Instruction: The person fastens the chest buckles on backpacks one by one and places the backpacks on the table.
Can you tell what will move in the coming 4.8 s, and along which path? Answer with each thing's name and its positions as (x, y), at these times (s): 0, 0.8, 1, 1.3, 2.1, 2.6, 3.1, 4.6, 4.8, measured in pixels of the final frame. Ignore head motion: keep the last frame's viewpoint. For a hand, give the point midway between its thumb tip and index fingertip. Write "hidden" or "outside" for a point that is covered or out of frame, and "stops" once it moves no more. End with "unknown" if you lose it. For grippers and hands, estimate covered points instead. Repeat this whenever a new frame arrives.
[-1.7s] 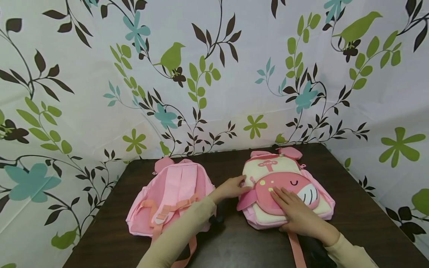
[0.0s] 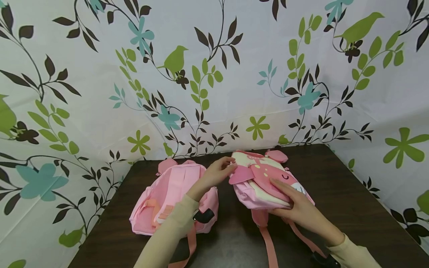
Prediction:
pink whale backpack: (271, 183) (260, 178) (260, 177) (261, 175) (269, 173) (271, 173) (271, 170) (275, 169) (275, 169)
left hand: (236, 165) (239, 142) (243, 140) (247, 139) (254, 139) (262, 146) (275, 161) (275, 186) (275, 189)
right hand: (270, 197) (267, 191) (264, 191) (268, 183) (278, 160) (283, 155) (286, 155) (297, 149) (297, 149)

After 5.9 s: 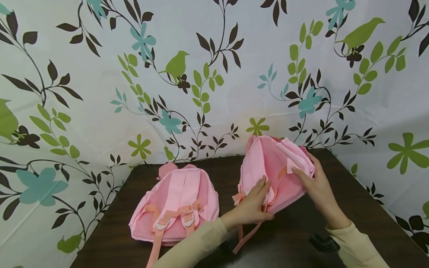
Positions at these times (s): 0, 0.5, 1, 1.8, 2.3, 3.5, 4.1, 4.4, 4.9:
pink whale backpack: (274, 175) (269, 178) (262, 184) (258, 190) stops
left hand: (272, 201) (269, 205) (267, 214) (268, 221) (269, 222) (254, 195) (241, 186) (240, 191) (235, 200)
right hand: (301, 160) (302, 168) (296, 181) (294, 190) (295, 192) (292, 176) (278, 177) (265, 189) (255, 204)

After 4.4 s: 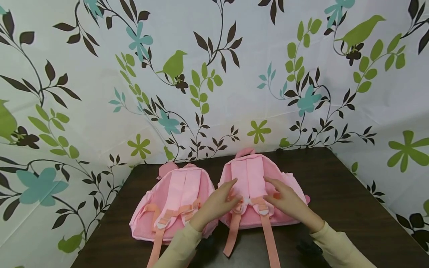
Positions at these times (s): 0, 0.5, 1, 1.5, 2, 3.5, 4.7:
left hand: (239, 191) (234, 200) (231, 205) (231, 205) (231, 201) (238, 171) (245, 177)
right hand: (264, 189) (254, 204) (252, 210) (252, 211) (253, 213) (259, 171) (258, 175)

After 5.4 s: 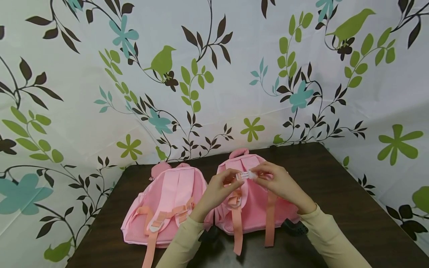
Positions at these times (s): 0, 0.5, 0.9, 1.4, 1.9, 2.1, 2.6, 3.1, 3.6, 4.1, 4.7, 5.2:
left hand: (242, 181) (244, 186) (245, 190) (245, 190) (244, 188) (244, 188) (244, 188) (244, 187) (245, 188) (245, 189) stops
right hand: (251, 179) (252, 183) (253, 188) (252, 186) (251, 185) (251, 185) (252, 185) (252, 185) (251, 186) (251, 187) (250, 188) (251, 190)

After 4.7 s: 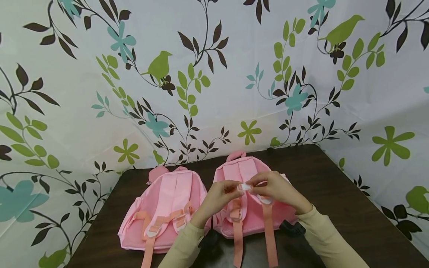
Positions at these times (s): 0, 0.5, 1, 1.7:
left hand: (243, 192) (244, 194) (246, 204) (250, 219)
right hand: (247, 190) (248, 192) (250, 203) (255, 210)

